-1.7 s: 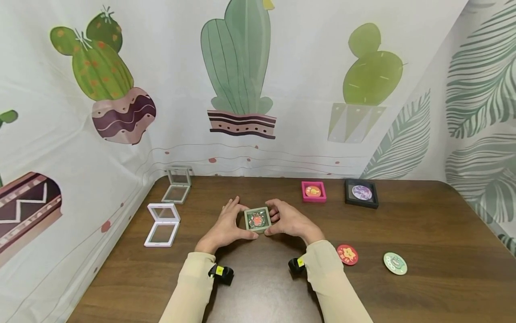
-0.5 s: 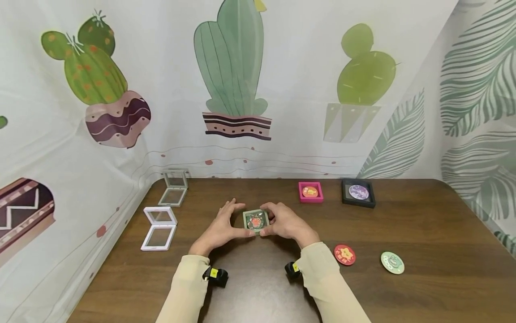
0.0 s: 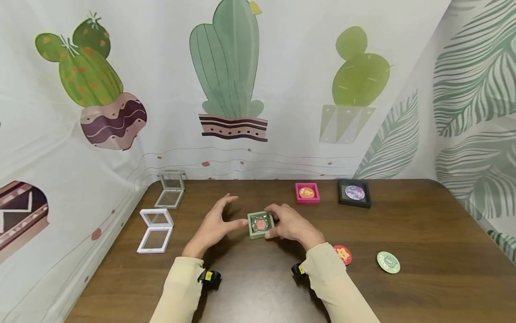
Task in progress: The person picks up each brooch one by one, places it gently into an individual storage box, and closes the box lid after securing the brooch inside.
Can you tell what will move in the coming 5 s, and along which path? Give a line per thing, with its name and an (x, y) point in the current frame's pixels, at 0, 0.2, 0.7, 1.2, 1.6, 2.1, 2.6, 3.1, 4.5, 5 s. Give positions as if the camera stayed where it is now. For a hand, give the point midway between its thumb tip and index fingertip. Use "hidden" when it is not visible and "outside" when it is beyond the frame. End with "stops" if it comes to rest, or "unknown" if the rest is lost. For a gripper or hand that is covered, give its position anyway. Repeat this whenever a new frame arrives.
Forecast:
green square storage box with floral brooch: (260, 224) (264, 224) (276, 220) (285, 218) (295, 217) (307, 216) (318, 217) (329, 218) (354, 219) (363, 220)
left hand: (237, 208) (236, 203) (225, 198) (208, 195) (189, 193) (161, 192) (147, 199) (144, 207) (145, 219) (145, 220)
right hand: (259, 222) (263, 222) (275, 219) (285, 217) (294, 217) (305, 217) (317, 217) (329, 218) (354, 219) (363, 219)

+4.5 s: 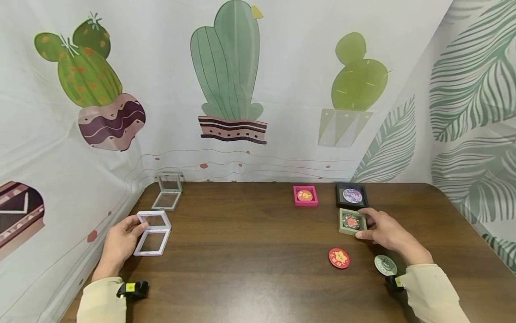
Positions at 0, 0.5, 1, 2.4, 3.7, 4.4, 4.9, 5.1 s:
green square storage box with floral brooch: (352, 222) (361, 223) (364, 223) stops
white hinged storage box: (154, 232) (154, 232) (155, 232) (184, 229) (209, 229) (217, 229) (225, 231) (228, 230)
left hand: (142, 221) (142, 222) (142, 222) (167, 222) (190, 221) (200, 222) (207, 224) (209, 225)
right hand: (352, 221) (361, 222) (364, 223) (364, 220) (337, 238) (330, 255) (331, 258) (331, 259)

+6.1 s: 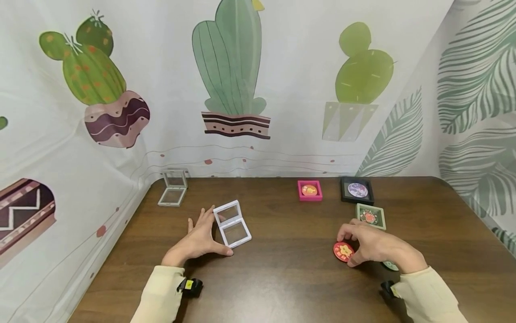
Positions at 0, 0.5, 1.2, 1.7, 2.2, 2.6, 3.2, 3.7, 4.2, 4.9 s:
round red brooch with yellow star: (343, 251) (342, 249) (335, 240) (324, 232) (313, 232) (307, 231) (292, 229) (284, 230) (275, 229) (255, 225)
right hand: (338, 254) (336, 252) (329, 243) (318, 233) (308, 233) (300, 232) (286, 231) (278, 231) (270, 230) (250, 226)

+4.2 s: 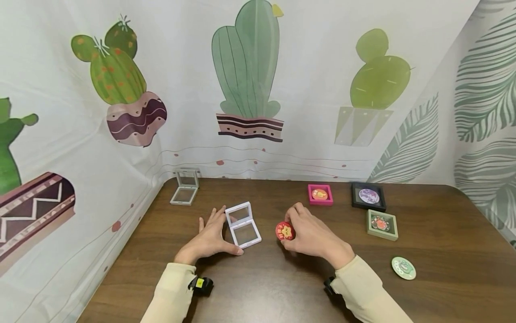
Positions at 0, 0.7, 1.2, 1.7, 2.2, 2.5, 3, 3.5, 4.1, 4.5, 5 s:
round red brooch with yellow star: (285, 231) (265, 226) (255, 226) (247, 225) (246, 228) (246, 230) stops
right hand: (280, 231) (261, 227) (251, 228) (243, 226) (242, 229) (242, 231) (242, 232) (240, 233) (244, 210) stops

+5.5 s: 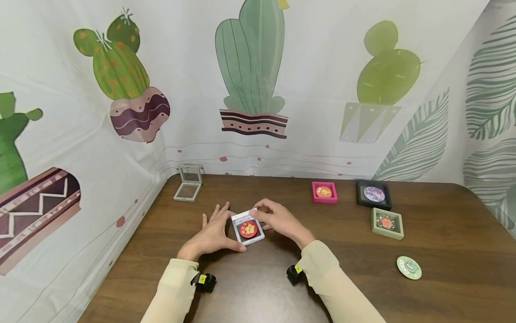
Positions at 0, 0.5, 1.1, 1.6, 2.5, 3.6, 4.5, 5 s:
right hand: (246, 211) (248, 217) (249, 222) (249, 224) stops

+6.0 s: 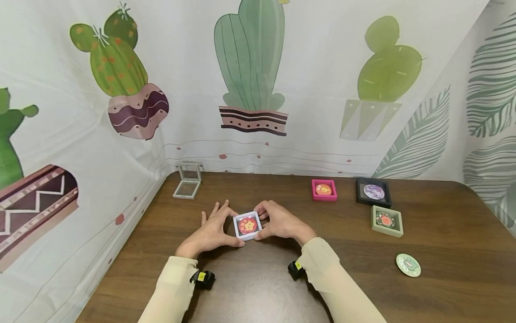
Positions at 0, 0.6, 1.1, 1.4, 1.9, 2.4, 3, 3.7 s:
white hinged storage box: (248, 225) (248, 226) (247, 226) (249, 226) (259, 226) (266, 226) (278, 225) (291, 225)
round red brooch with yellow star: (248, 225) (248, 225) (247, 226) (250, 226) (259, 225) (266, 226) (278, 225) (291, 225)
left hand: (236, 231) (236, 231) (237, 229) (237, 224) (230, 215) (208, 197) (181, 179) (170, 177)

